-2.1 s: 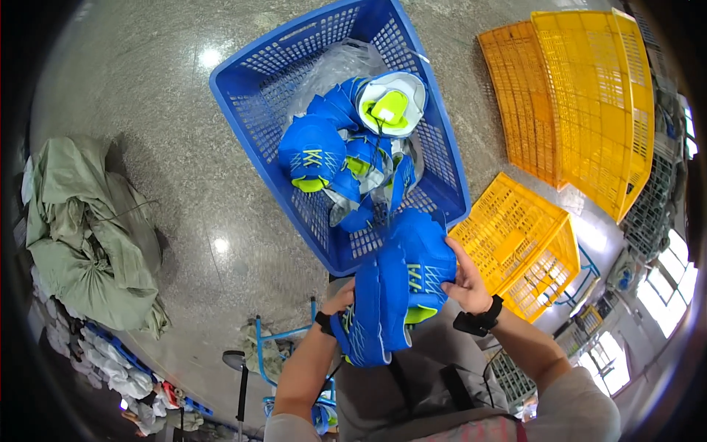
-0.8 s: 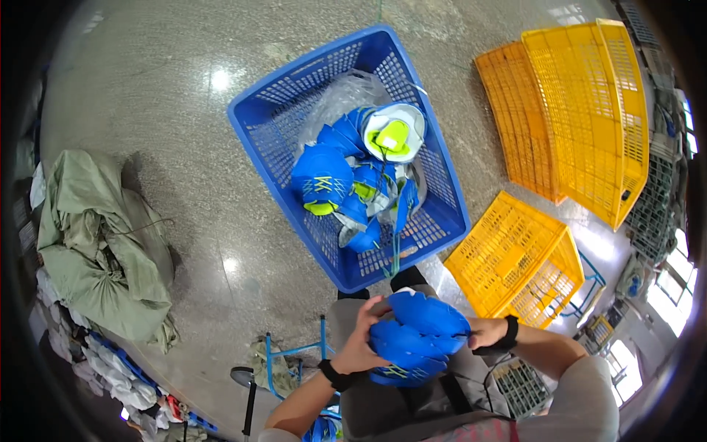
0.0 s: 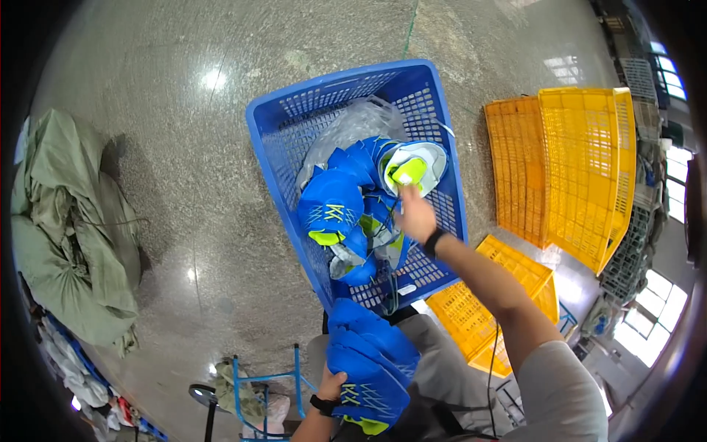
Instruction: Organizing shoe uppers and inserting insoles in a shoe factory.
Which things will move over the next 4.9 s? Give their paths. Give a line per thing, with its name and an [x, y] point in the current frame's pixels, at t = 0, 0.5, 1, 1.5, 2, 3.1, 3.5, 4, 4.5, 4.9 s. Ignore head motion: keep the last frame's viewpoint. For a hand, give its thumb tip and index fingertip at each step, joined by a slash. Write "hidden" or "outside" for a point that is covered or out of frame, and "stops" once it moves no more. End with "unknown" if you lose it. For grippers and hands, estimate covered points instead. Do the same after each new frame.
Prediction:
stack of blue shoe uppers: [370, 365] [348, 351] [343, 335] [347, 317] [350, 366] [333, 346] [331, 350] [325, 349] [319, 337] [320, 355]
blue shoe upper with lime tongue: [403, 248] [408, 232] [411, 255] [386, 364] [380, 390] hidden hidden hidden hidden hidden
blue shoe upper with lime tongue: [356, 269] [356, 269] [356, 269] [356, 269] [356, 269] [369, 357] [363, 364] hidden hidden hidden
blue shoe upper with lime tongue: [352, 244] [352, 244] [352, 244] [352, 244] [352, 244] [352, 244] [352, 244] [335, 266] [362, 353] hidden
left hand: [345, 373]/[346, 347] [319, 360]/[337, 347] [328, 354]/[324, 336] [368, 342]/[310, 319] [371, 396]/[315, 366] [342, 358]/[291, 349] [337, 371]/[293, 357] [324, 364]/[286, 366] [322, 347]/[272, 342] [309, 362]/[264, 352]
right hand: [398, 211]/[400, 187] [406, 250]/[400, 247] [428, 231]/[418, 227] [401, 351]/[394, 337] [378, 372]/[377, 355] [384, 339]/[376, 336] [378, 352]/[374, 345] [341, 268]/[351, 261] [412, 355]/[398, 357] [404, 306]/[389, 302]

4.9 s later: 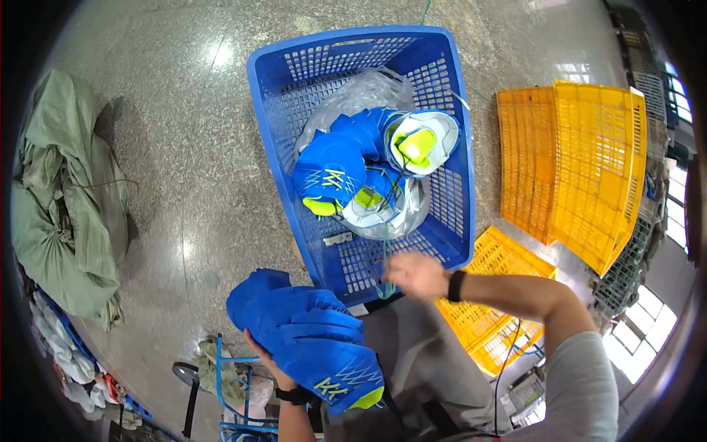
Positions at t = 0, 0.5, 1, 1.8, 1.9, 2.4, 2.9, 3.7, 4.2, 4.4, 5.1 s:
stack of blue shoe uppers: [307, 337] [318, 334] [309, 368] outside outside outside outside outside outside outside outside
blue shoe upper with lime tongue: [374, 197] [376, 199] [480, 309] outside outside outside outside hidden hidden hidden hidden
left hand: [293, 343]/[246, 329] [307, 338]/[256, 327] [300, 378]/[226, 356] outside outside outside outside outside outside outside outside
right hand: [404, 289]/[388, 282] [382, 226]/[386, 226] [496, 300]/[479, 272] outside outside outside outside outside outside outside outside

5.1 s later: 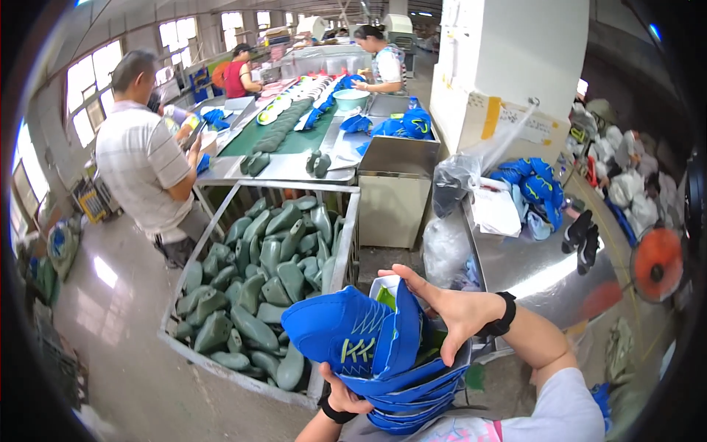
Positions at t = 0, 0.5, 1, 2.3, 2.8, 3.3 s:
stack of blue shoe uppers: [381, 354] [423, 249] [369, 213] [354, 134] [357, 121] [362, 130]
left hand: [384, 400]/[324, 357] [416, 305]/[384, 259] [367, 228]/[334, 216] [330, 143]/[315, 148] [343, 128]/[332, 128] [351, 128]/[347, 126]
right hand: [452, 368]/[400, 261] [469, 247]/[452, 222] [429, 207]/[417, 198] [370, 118]/[365, 116] [377, 125]/[367, 116] [372, 142]/[367, 143]

